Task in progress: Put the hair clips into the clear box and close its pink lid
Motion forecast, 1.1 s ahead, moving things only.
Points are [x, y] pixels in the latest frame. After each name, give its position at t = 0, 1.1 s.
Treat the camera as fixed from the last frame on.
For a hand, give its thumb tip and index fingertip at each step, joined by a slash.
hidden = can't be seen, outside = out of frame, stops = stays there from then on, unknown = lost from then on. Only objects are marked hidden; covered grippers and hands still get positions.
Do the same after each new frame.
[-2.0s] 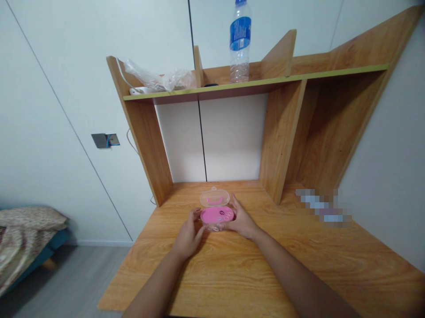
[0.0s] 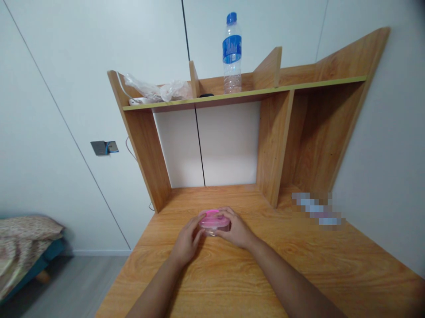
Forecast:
clear box with pink lid: [214, 222] [265, 198]
right hand: [216, 232]/[214, 217] [263, 202]/[279, 198]

